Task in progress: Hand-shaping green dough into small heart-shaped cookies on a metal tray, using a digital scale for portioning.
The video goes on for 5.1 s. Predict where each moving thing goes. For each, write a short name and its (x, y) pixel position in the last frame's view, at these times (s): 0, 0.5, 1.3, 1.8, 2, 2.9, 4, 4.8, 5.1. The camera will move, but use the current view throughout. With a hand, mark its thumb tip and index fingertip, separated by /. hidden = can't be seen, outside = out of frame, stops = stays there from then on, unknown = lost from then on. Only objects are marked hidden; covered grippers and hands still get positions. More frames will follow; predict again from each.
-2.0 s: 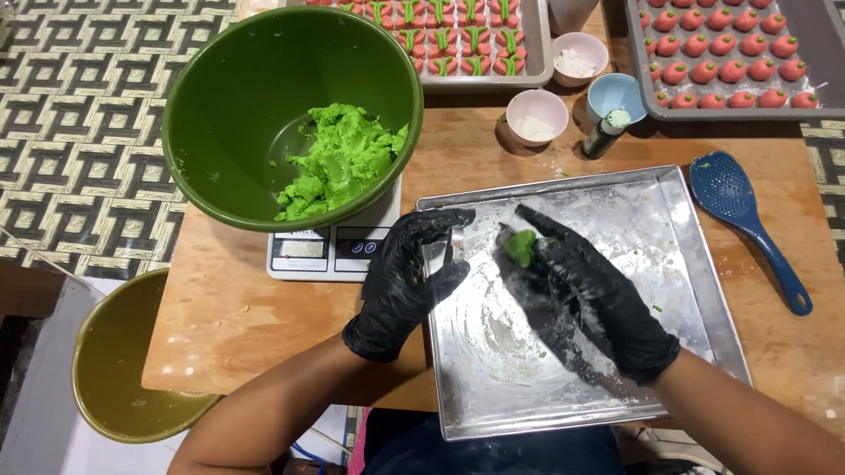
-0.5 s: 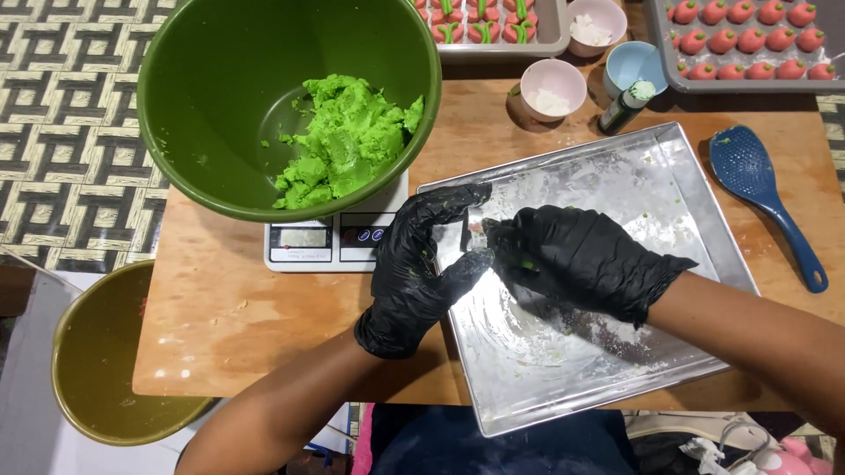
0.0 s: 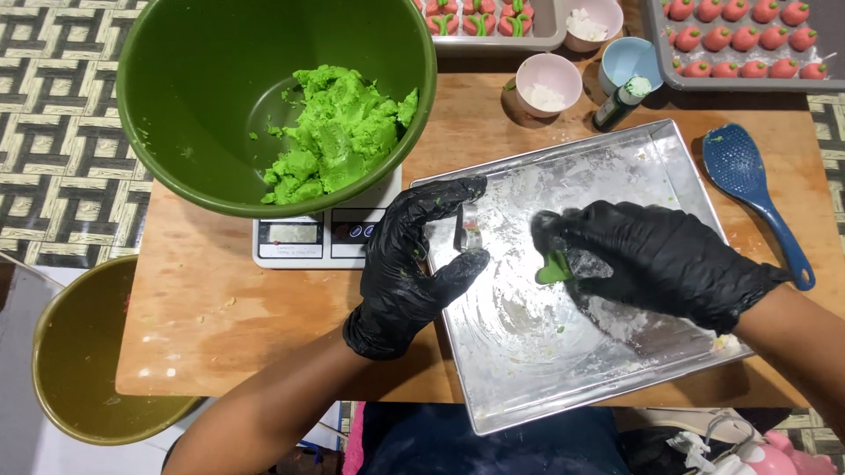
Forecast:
heart-shaped metal cookie cutter: (466, 228) (469, 228) (441, 228) (429, 339) (425, 345) (419, 337) (411, 339) (584, 329) (563, 295)
green dough heart: (553, 269) (567, 275) (495, 236) (453, 213) (453, 213) (437, 202) stops
left hand: (485, 245)/(472, 199) (485, 247)/(471, 194) (461, 251)/(438, 189) (445, 360)/(435, 293) (440, 364)/(429, 300) (436, 350)/(426, 297) (418, 342)/(417, 297) (543, 360)/(532, 310) (441, 317)/(440, 296)
right hand: (574, 283)/(546, 231) (559, 296)/(557, 243) (457, 249)/(449, 205) (497, 231)/(485, 214) (487, 255)/(475, 227) (458, 265)/(446, 220) (619, 270)/(603, 231) (570, 327)/(575, 318) (613, 306)/(608, 280)

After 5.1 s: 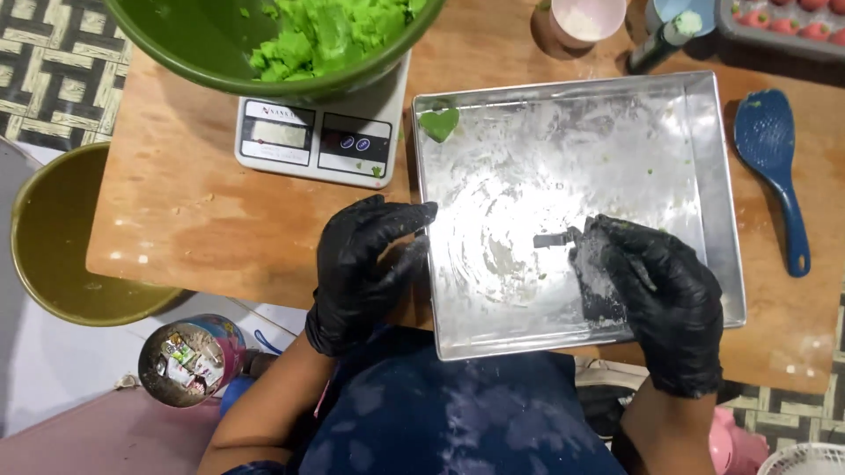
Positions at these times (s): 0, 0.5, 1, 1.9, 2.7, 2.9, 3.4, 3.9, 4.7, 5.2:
left hand: (427, 237)/(429, 215) (437, 238)/(446, 205) (442, 237)/(449, 205) (231, 100)/(226, 50) (253, 115)/(207, 44) (210, 88)/(187, 39) (214, 86)/(186, 35) stops
right hand: (606, 256)/(607, 229) (582, 281)/(580, 261) (565, 249)/(562, 223) outside (286, 7)/outside outside outside outside outside outside

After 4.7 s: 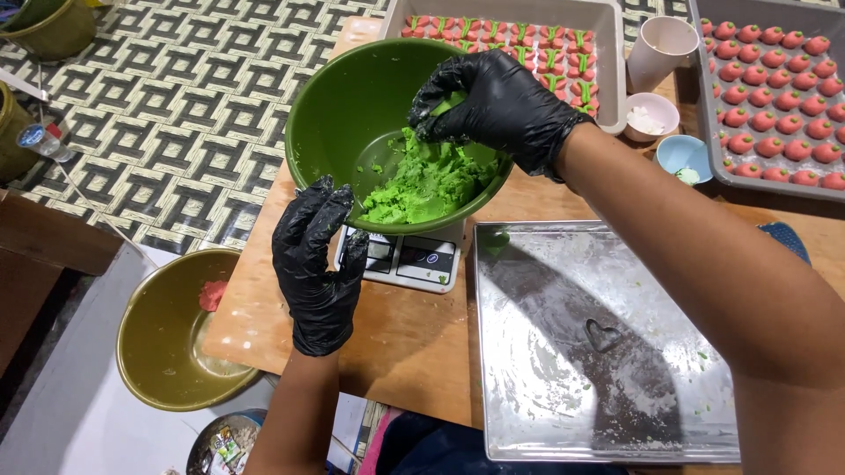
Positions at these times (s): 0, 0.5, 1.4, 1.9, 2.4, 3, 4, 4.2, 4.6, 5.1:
heart-shaped metal cookie cutter: (602, 335) (602, 335) (616, 332) (590, 347) (592, 340) (591, 341) (591, 342) (590, 342) (584, 341) (578, 344)
small piece of green dough: (444, 108) (500, 137) (653, 322) (655, 324) (674, 297) hidden (681, 280) (665, 297) (608, 339) (596, 349)
left hand: (355, 228)/(347, 200) (356, 224)/(348, 197) (583, 358)/(612, 321) (575, 350)/(569, 337) (577, 344)/(580, 337) (574, 348)/(583, 336) (575, 349)/(584, 338) (572, 351)/(584, 335) (571, 336)/(553, 327) (566, 340)/(553, 333)
right hand: (417, 130)/(414, 110) (512, 125)/(479, 107) (663, 322)/(645, 294) (646, 319)/(650, 290) (680, 304)/(652, 285) (700, 294)/(699, 309) (679, 297)/(648, 240) (665, 304)/(637, 270) (598, 353)/(595, 322) (597, 359)/(599, 334)

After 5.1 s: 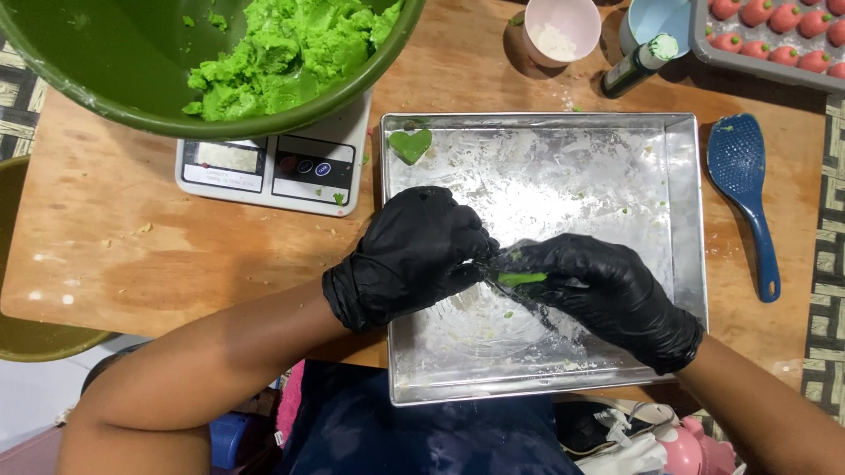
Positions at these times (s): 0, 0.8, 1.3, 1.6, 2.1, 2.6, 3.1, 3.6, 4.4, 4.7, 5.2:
small piece of green dough: (520, 278) (511, 277) (516, 275) (517, 280) (511, 281) (512, 280) (507, 281) (501, 283) stops
left hand: (487, 267)/(473, 259) (490, 271)/(478, 256) (488, 279)/(476, 257) (490, 281)/(475, 253) (488, 277)/(473, 254) (488, 278)/(476, 255) (491, 275)/(481, 261) (497, 255)/(483, 257) (484, 274)/(496, 259) (482, 283)/(479, 267) (486, 270)/(486, 254)
right hand: (520, 289)/(525, 261) (518, 295)/(517, 272) (503, 308)/(499, 258) (499, 306)/(498, 261) (520, 297)/(511, 264) (522, 294)/(512, 266) (525, 281)/(521, 254) (520, 370)/(502, 287) (518, 324)/(508, 243) (498, 311)/(489, 242) (502, 363)/(486, 273)

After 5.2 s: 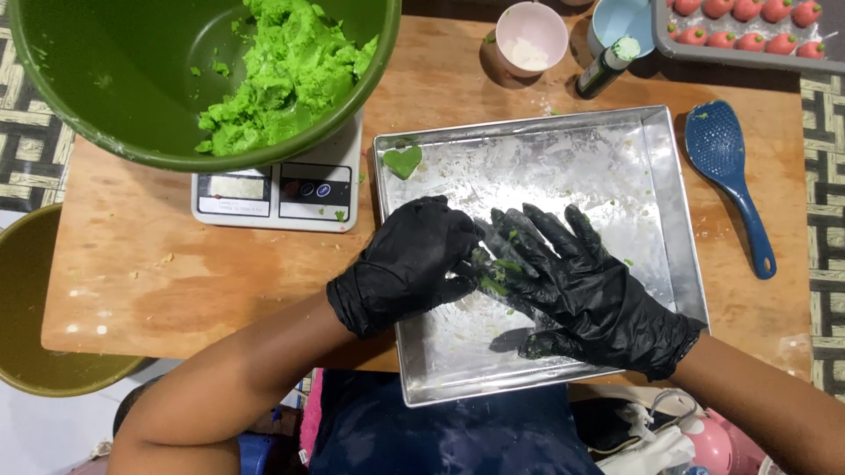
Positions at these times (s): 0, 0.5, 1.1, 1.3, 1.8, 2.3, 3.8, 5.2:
heart-shaped metal cookie cutter: (495, 280) (500, 277) (498, 276) (500, 274) (498, 276) (499, 276) (500, 276) (500, 243)
small piece of green dough: (495, 281) (501, 277) (497, 278) (504, 270) (502, 273) (503, 271) (500, 275) (501, 243)
left hand: (478, 267)/(477, 251) (478, 277)/(483, 253) (479, 275)/(480, 245) (473, 290)/(476, 246) (472, 297)/(478, 242) (472, 297)/(476, 244) (473, 299)/(480, 247) (480, 302)/(478, 238)
right hand: (501, 354)/(477, 268) (502, 342)/(491, 240) (503, 348)/(487, 252) (502, 352)/(477, 263) (498, 348)/(478, 259) (493, 350)/(473, 257) (503, 298)/(497, 248) (511, 247)/(498, 205)

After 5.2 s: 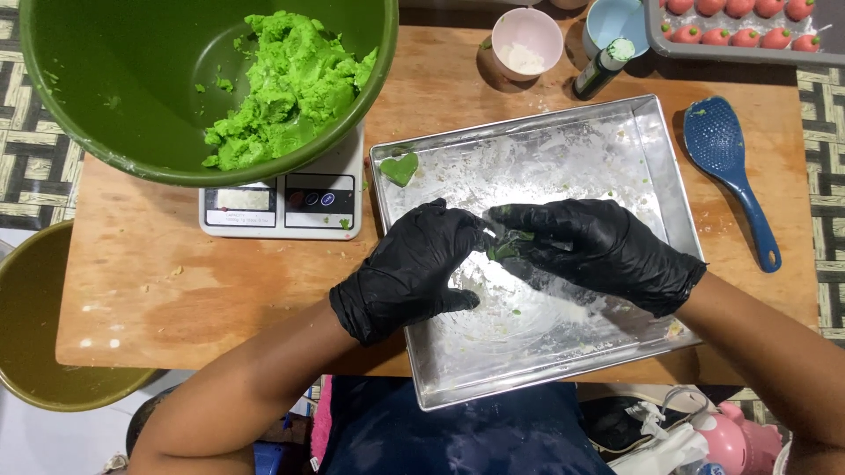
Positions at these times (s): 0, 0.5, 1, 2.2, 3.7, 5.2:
heart-shaped metal cookie cutter: (502, 247) (518, 242) (501, 253) (498, 259) (494, 251) hidden
small piece of green dough: (503, 247) (520, 241) (503, 252) (498, 257) (494, 250) hidden
left hand: (485, 306)/(480, 243) (503, 283)/(502, 203) (503, 282)/(499, 213) (487, 265)/(494, 223) (495, 280)/(496, 220) (415, 276)/(434, 248)
right hand: (513, 251)/(499, 211) (535, 221)/(516, 200) (524, 234)/(506, 218) (527, 254)/(498, 224) (504, 268)/(490, 234) (475, 218)/(474, 220)

